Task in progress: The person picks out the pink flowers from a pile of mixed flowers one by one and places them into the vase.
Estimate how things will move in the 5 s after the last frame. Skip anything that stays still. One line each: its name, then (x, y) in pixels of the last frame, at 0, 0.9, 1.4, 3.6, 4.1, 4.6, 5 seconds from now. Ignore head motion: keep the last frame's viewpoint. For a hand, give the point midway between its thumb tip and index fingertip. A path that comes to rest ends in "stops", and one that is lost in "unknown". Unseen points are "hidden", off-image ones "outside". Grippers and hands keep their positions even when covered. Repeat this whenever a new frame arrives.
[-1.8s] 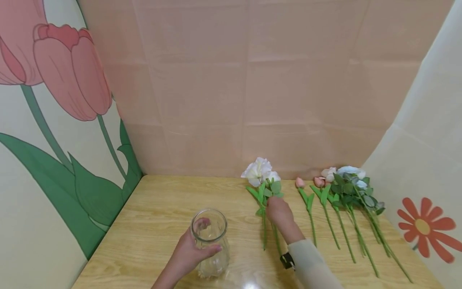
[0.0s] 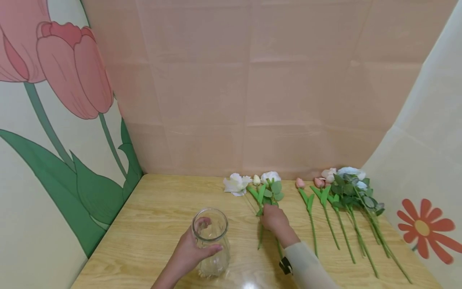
light pink tulip: (309, 209) (309, 209) (309, 209) (309, 210) (309, 206) (308, 203) (304, 200)
right hand: (276, 218) (295, 212) (310, 216) (328, 227) (326, 224) (323, 216) (319, 213)

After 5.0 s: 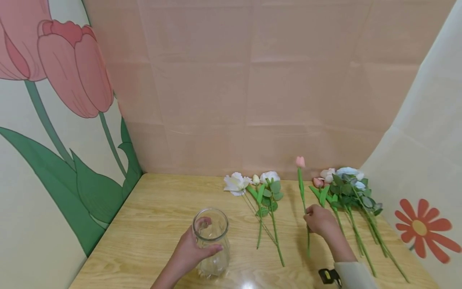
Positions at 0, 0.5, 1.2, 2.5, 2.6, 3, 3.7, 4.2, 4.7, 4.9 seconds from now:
light pink tulip: (303, 199) (299, 197) (292, 192) (279, 183) (278, 183) (273, 177) (268, 172) (263, 166) (255, 161) (253, 160)
right hand: (318, 213) (313, 210) (306, 207) (289, 200) (288, 200) (283, 197) (276, 193) (268, 189) (259, 185) (256, 184)

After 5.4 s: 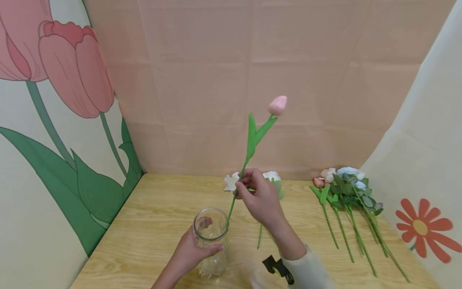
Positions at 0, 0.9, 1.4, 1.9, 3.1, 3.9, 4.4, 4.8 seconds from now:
light pink tulip: (248, 158) (227, 172) (217, 185) (210, 201) (209, 213) stops
right hand: (249, 183) (234, 197) (227, 206) (226, 212) (235, 210) (252, 214) (261, 215) (268, 214)

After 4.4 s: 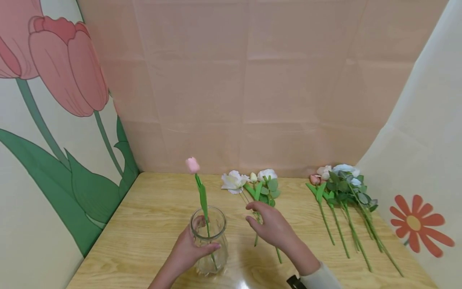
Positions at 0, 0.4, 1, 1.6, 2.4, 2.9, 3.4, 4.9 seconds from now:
right hand: (258, 213) (265, 212) (280, 214) (289, 214) (301, 216) (310, 215) (320, 215) (342, 216)

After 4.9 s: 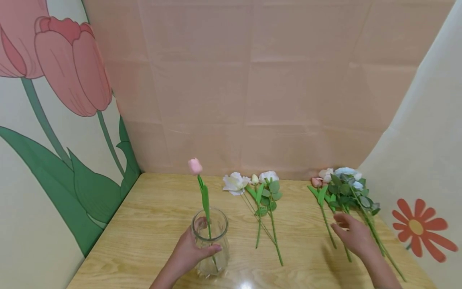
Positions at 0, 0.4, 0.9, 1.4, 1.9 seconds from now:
right hand: (344, 219) (352, 220) (358, 223) (371, 227) (383, 233)

